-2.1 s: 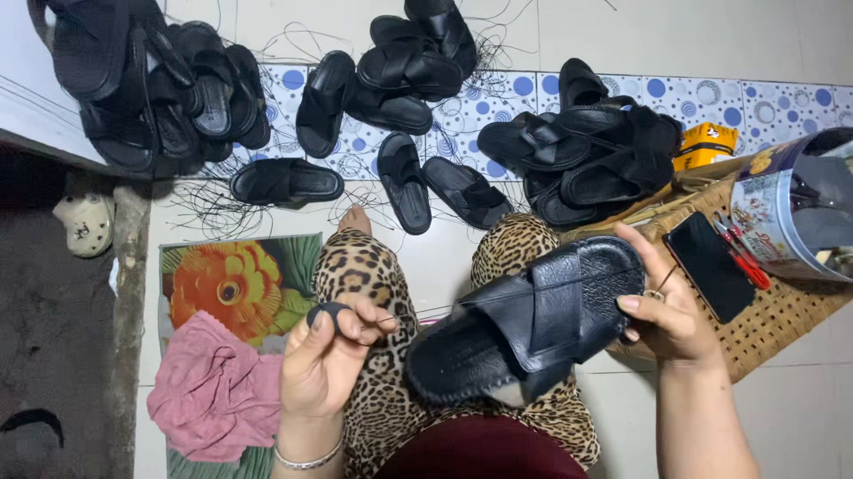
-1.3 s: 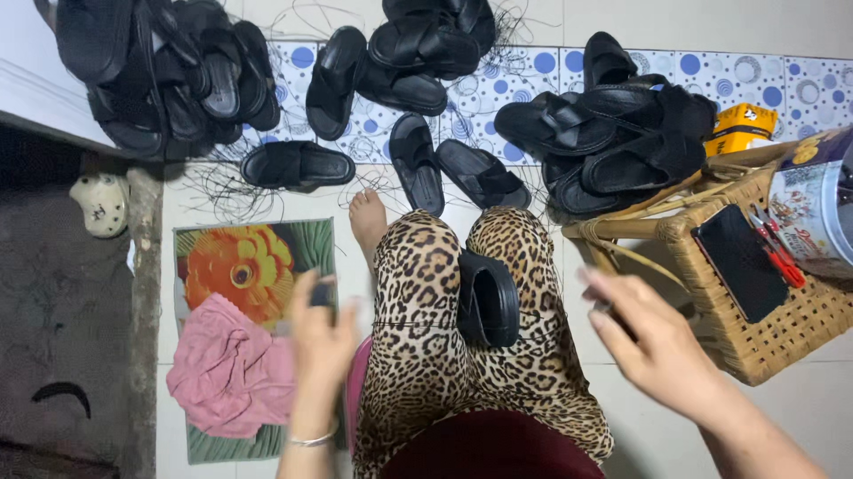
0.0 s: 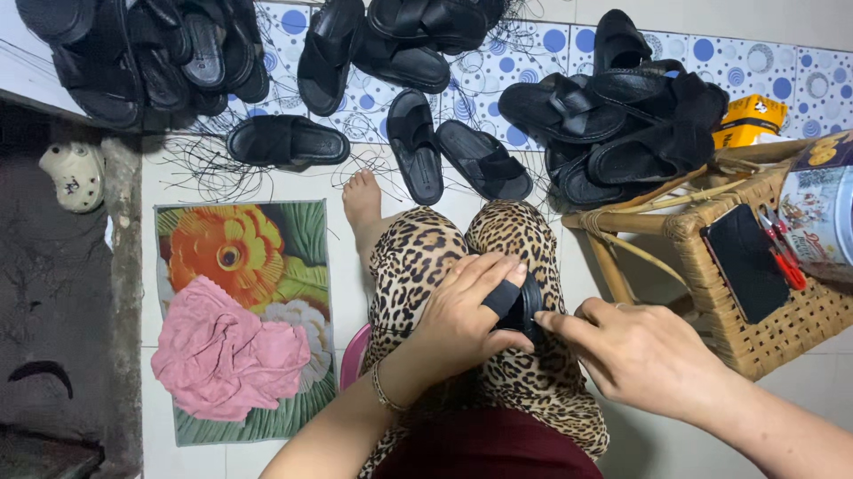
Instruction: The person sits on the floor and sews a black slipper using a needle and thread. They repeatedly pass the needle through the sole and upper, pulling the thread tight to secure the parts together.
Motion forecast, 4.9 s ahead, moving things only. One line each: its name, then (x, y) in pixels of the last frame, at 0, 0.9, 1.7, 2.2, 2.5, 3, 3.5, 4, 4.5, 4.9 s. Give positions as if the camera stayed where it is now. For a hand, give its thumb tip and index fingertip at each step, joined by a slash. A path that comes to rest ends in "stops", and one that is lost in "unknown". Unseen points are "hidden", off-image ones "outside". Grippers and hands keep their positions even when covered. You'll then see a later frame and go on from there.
black cross-strap slipper: (517, 301) (510, 306) (506, 307) (513, 310) (511, 309) (504, 310) (504, 307) (504, 304) (508, 298) (502, 310)
sewing awl needle: (546, 322) (541, 327) (624, 345) (609, 372) (657, 381) (641, 374) (600, 369) (566, 367) (520, 355) (555, 358)
black sewing thread: hidden (516, 333) (512, 326) (549, 351) (516, 332) (514, 332) (510, 334) (499, 349) (507, 349) (502, 331)
left hand: (531, 348)/(516, 273) (506, 358)/(512, 361) (474, 308)/(477, 275) (520, 341)/(507, 292) (492, 324)/(497, 284) (490, 325)/(496, 302) (493, 316)/(489, 319) (489, 325)/(488, 312) (505, 345)/(509, 315) (462, 383)/(415, 390)
right hand: (571, 349)/(544, 319) (561, 346)/(551, 317) (608, 350)/(582, 319) (577, 366)/(581, 375) (629, 370)/(621, 384) (612, 363)/(603, 362) (569, 361)/(567, 370) (540, 369)/(524, 377) (516, 356)/(514, 341) (813, 237)/(816, 228)

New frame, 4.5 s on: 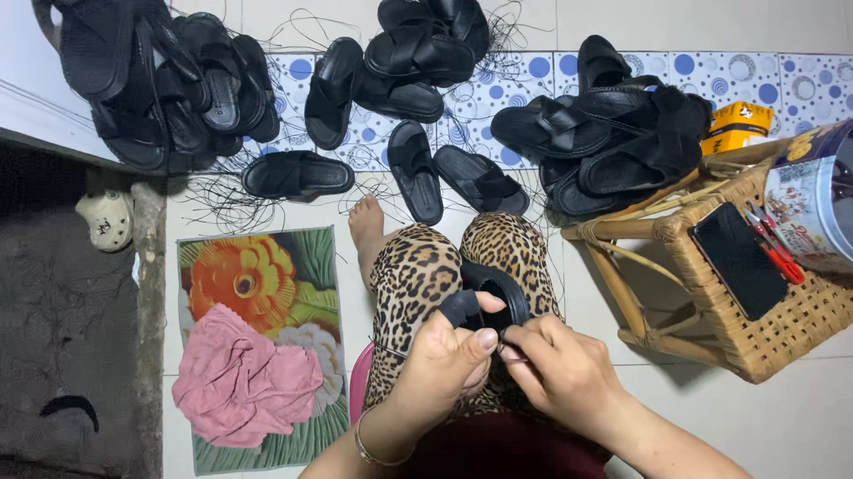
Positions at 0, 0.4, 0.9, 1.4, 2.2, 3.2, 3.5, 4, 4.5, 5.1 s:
sewing awl needle: (513, 349) (545, 349) (589, 349) (584, 329) (538, 324) (532, 319) (529, 318) (530, 323) (617, 326) (534, 350)
black sewing thread: (498, 342) (499, 331) (440, 309) (496, 318) (492, 322) (505, 321) (509, 320) (513, 323) (538, 322) (497, 338)
left hand: (492, 334)/(498, 309) (462, 381)/(417, 390) (310, 272)/(335, 273) (463, 294)/(443, 260) (470, 314)/(437, 266) (530, 340)/(501, 298) (467, 327)/(487, 322) (500, 332)/(507, 314) (478, 306)/(492, 295) (496, 342)/(493, 311)
right hand: (509, 350)/(506, 336) (793, 224)/(795, 215) (562, 350)/(564, 364) (570, 280)/(562, 317) (572, 354)/(533, 319) (549, 340)/(554, 323) (548, 332)/(542, 310) (553, 342)/(543, 315) (618, 337)/(589, 290) (525, 354)/(502, 335)

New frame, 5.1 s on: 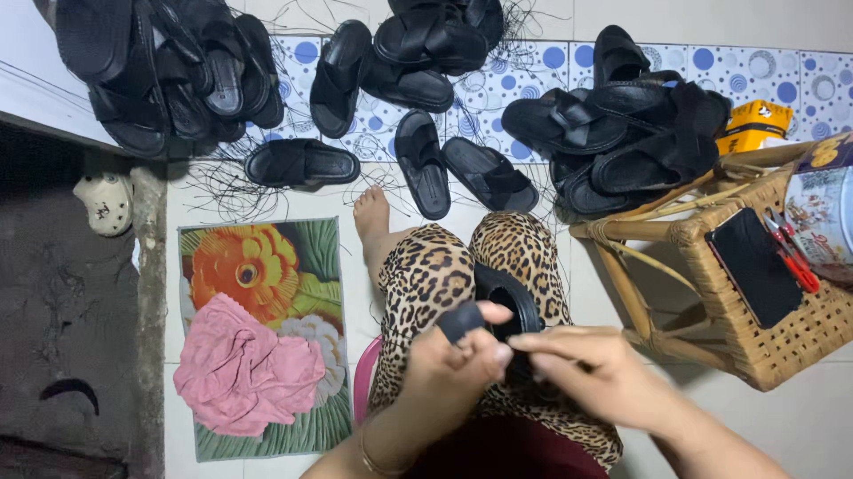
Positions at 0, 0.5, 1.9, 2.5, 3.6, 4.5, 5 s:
black cross-strap slipper: (509, 303) (507, 314) (507, 314) (507, 314) (507, 314) (529, 306) (527, 303)
sewing awl needle: (546, 359) hidden hidden (585, 362) (572, 320) (556, 324) (537, 318)
black sewing thread: (509, 346) (505, 332) (506, 322) (494, 322) (439, 323) hidden hidden
left hand: (508, 350)/(506, 318) (457, 340)/(457, 357) (465, 345)/(469, 303) (430, 285)/(450, 262) (283, 282)/(283, 294) (549, 343)/(514, 291) (547, 344)/(512, 280)
right hand: (537, 362)/(514, 342) (728, 266)/(718, 284) (784, 218)/(768, 223) (567, 368)/(566, 375) (603, 342)/(559, 306) (615, 350)/(555, 317) (551, 329)/(559, 318)

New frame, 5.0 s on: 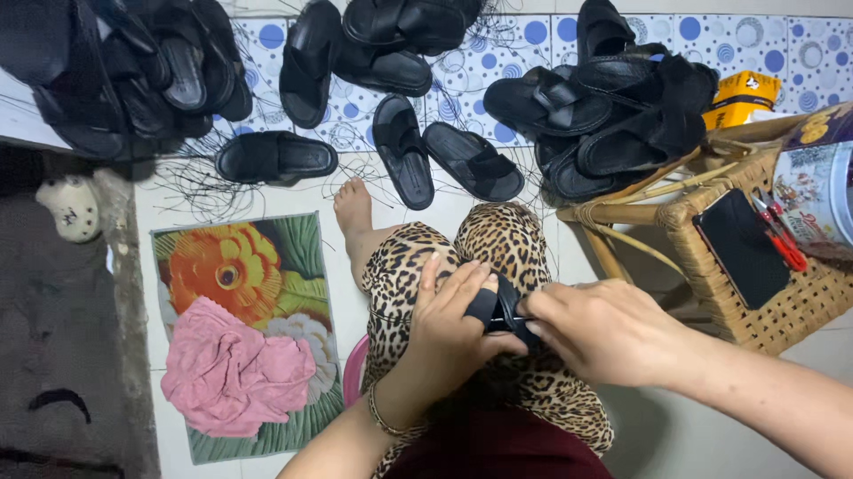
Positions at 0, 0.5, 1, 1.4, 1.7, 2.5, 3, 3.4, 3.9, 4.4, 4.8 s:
black cross-strap slipper: (510, 309) (502, 311) (511, 325) (507, 323) (493, 326) (493, 326) (493, 326) (493, 326) (498, 314) (477, 281) (475, 284)
sewing awl needle: (522, 319) (539, 321) (548, 330) (587, 354) (586, 359) (581, 347) (578, 340) (565, 348) stops
black sewing thread: hidden (512, 323) (507, 327) (503, 330) (509, 347) (472, 332) (423, 326) (413, 325) (402, 324) (472, 341) (471, 347)
left hand: (533, 350)/(495, 283) (498, 354)/(502, 348) (500, 326)/(504, 304) (485, 318)/(490, 292) (463, 319)/(457, 298) (422, 343)/(455, 344) (323, 272)/(358, 288) (516, 342)/(495, 300) (291, 320)/(262, 314) (448, 357)/(420, 375) (422, 349)/(405, 313)
right hand: (538, 331)/(545, 318) (547, 337)/(528, 309) (608, 346)/(553, 319) (563, 339)/(560, 353) (553, 366)/(537, 370) (544, 312)/(530, 274) (565, 289)/(564, 324) (536, 343)/(518, 348) (516, 334)/(504, 268) (516, 350)/(522, 302) (579, 368)/(552, 318)

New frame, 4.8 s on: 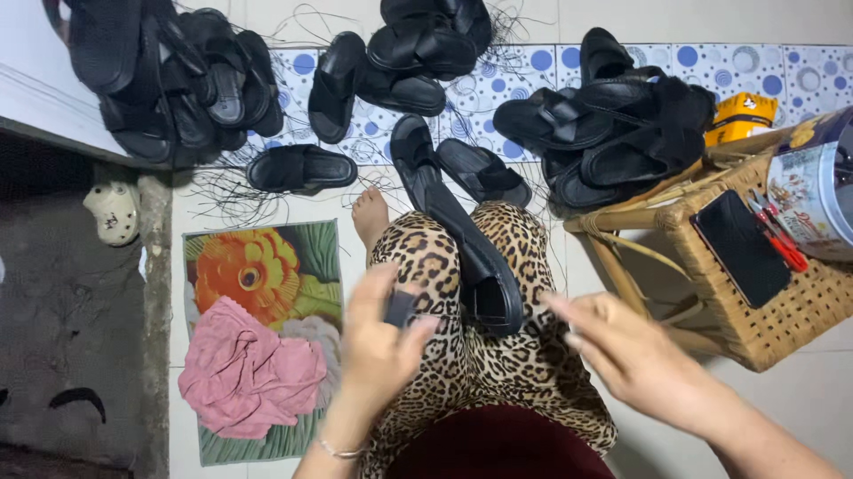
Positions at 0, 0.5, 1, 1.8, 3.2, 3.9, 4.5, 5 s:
sewing awl needle: (566, 323) (535, 321) (547, 318) (534, 307) (638, 313) (596, 317) (562, 320) (563, 296)
black sewing thread: (473, 319) (495, 319) hidden hidden (543, 311) (493, 317) (425, 292) (431, 300)
left hand: (428, 317)/(413, 286) (509, 334)/(493, 270) (529, 328)/(508, 278) (506, 323)/(495, 284) (477, 294)/(480, 256) (474, 318)/(485, 299) (388, 296)/(430, 301) (353, 255)/(386, 273)
right hand: (575, 342)/(549, 293) (565, 346)/(528, 312) (583, 338)/(540, 311) (538, 315)/(524, 298) (606, 320)/(589, 286) (550, 299)/(543, 305) (530, 321)/(513, 296) (546, 262)/(552, 297)

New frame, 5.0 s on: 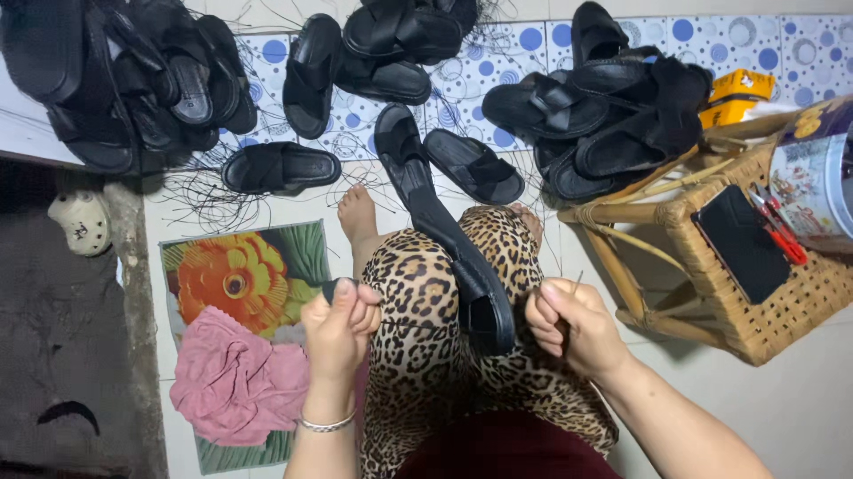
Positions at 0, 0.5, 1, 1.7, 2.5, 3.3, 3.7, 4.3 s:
black cross-strap slipper: (469, 273) (469, 273) (469, 273) (468, 263) (469, 278) (483, 289) (480, 285) (481, 294)
sewing awl needle: (565, 319) (582, 312) (531, 327) (534, 328) (542, 363) (548, 364) (606, 356) (589, 377)
black sewing thread: (426, 326) (428, 335) (489, 331) hidden hidden hidden hidden (500, 363)
left hand: (341, 279)/(377, 296) (313, 318)/(311, 295) (473, 338)/(433, 286) (518, 342)/(493, 293) (517, 370)/(512, 341) (508, 371)/(515, 334) (500, 349)/(505, 314) (487, 348)/(486, 323)
right hand: (546, 283)/(553, 320) (576, 326)/(550, 275) (567, 353)/(524, 322) (574, 343)/(529, 322) (555, 378)/(565, 369) (578, 384)/(544, 355) (592, 368)/(564, 342) (562, 371)/(556, 383)

